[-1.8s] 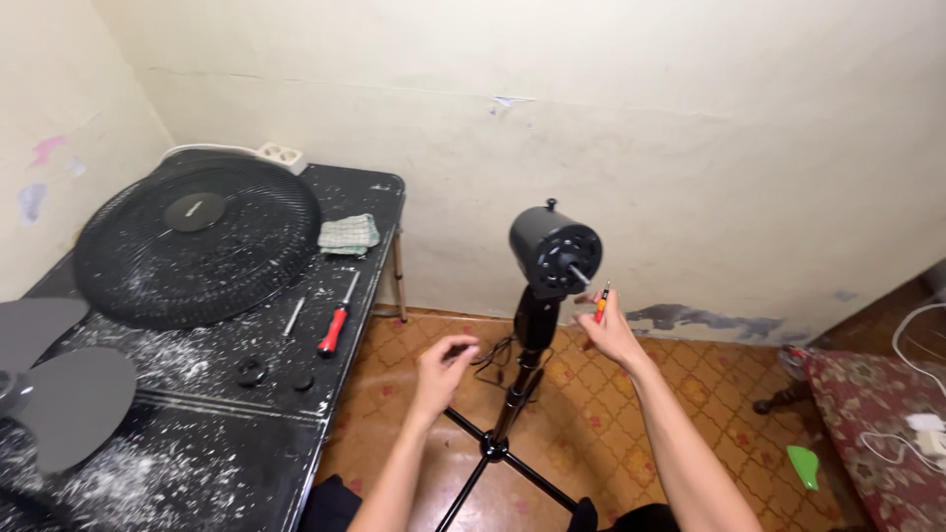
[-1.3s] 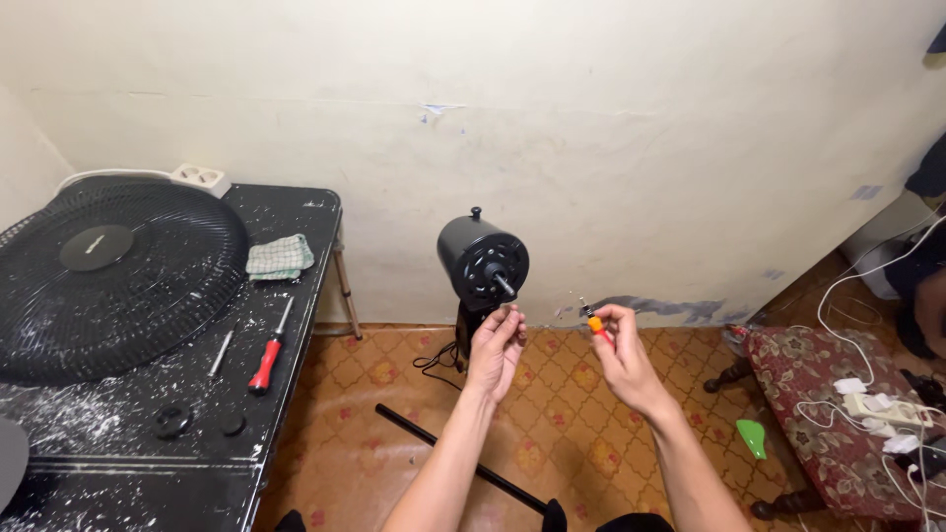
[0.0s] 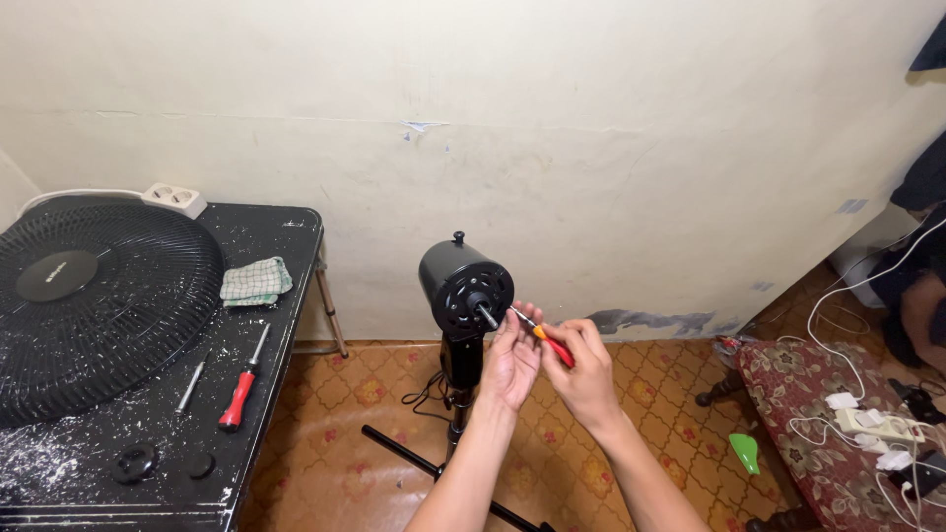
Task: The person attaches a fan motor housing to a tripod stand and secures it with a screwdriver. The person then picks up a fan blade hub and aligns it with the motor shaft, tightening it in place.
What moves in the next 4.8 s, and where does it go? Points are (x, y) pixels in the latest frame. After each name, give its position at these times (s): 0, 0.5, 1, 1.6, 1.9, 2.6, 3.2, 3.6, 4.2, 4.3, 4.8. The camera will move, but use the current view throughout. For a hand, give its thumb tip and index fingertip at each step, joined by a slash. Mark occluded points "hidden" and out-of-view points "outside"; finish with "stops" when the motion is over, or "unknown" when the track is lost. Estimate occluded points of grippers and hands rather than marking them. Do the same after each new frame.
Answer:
red and orange screwdriver: (547, 338) (518, 316) (506, 306) stops
small metal screw: (513, 309) (494, 294) hidden hidden hidden hidden hidden hidden hidden hidden hidden
left hand: (507, 313)/(519, 306) (492, 303)/(502, 290) (489, 297)/(503, 288) (490, 298)/(501, 291) (488, 298)/(501, 290) (487, 301)/(504, 292) (496, 300)/(507, 297) (491, 302)/(510, 292) (497, 302)/(507, 287) (499, 304)/(507, 292) (503, 307)/(509, 289)
right hand: (544, 347)/(549, 327) (519, 326)/(521, 306) (506, 321)/(510, 301) (518, 335)/(513, 302) (540, 345)/(515, 309) (533, 345)/(514, 302) (519, 341)/(512, 301) (534, 341)/(513, 303) (516, 335)/(529, 305) (521, 342)/(511, 302) (510, 320)/(529, 309)

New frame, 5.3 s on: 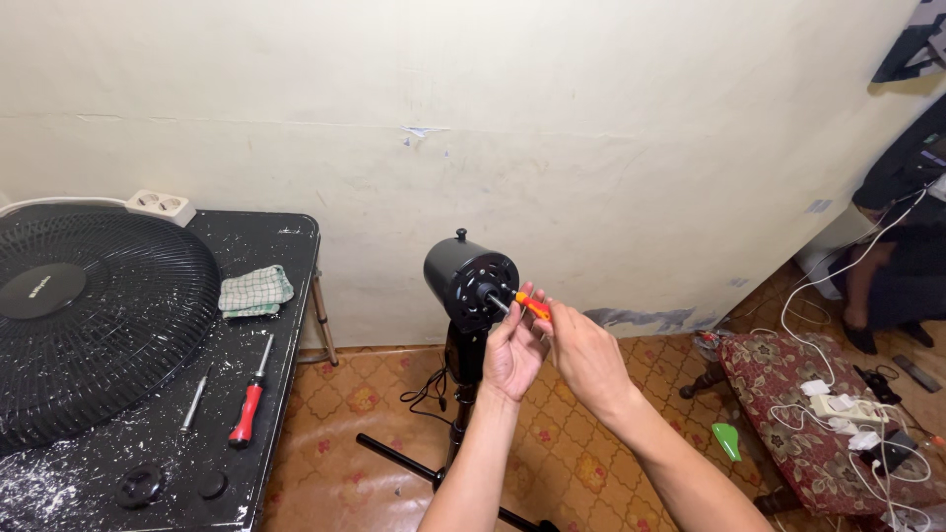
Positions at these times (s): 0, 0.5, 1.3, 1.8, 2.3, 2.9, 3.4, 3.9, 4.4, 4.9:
left hand: (515, 305)/(528, 288) (518, 299)/(523, 277) (528, 317)/(533, 324) (527, 303)/(531, 287) (523, 299)/(524, 286) (487, 266)/(491, 241) (503, 280)/(504, 255) (526, 331)/(531, 294) (518, 294)/(515, 287) (520, 295)/(519, 283)
right hand: (556, 331)/(550, 306) (558, 336)/(541, 302) (539, 317)/(563, 312) (529, 324)/(556, 299) (531, 319)/(554, 298) (548, 317)/(547, 292) (543, 311)/(557, 320) (551, 307)/(560, 277) (550, 332)/(542, 291) (534, 322)/(564, 311)

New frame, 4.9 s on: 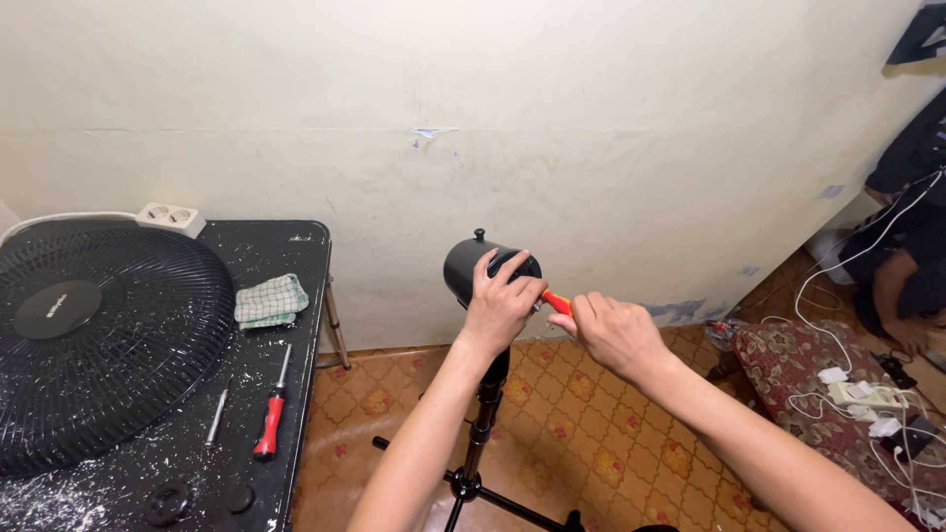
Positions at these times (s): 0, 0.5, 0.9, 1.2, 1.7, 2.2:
left hand: (542, 294)/(541, 282) (547, 302)/(547, 284) (543, 301)/(549, 283) (547, 304)/(548, 284) (523, 312)/(520, 242) (539, 305)/(529, 258)
right hand: (558, 321)/(587, 309) (574, 319)/(587, 303) (582, 322)/(574, 299) (559, 316)/(592, 316) (586, 321)/(575, 296) (573, 323)/(590, 309)

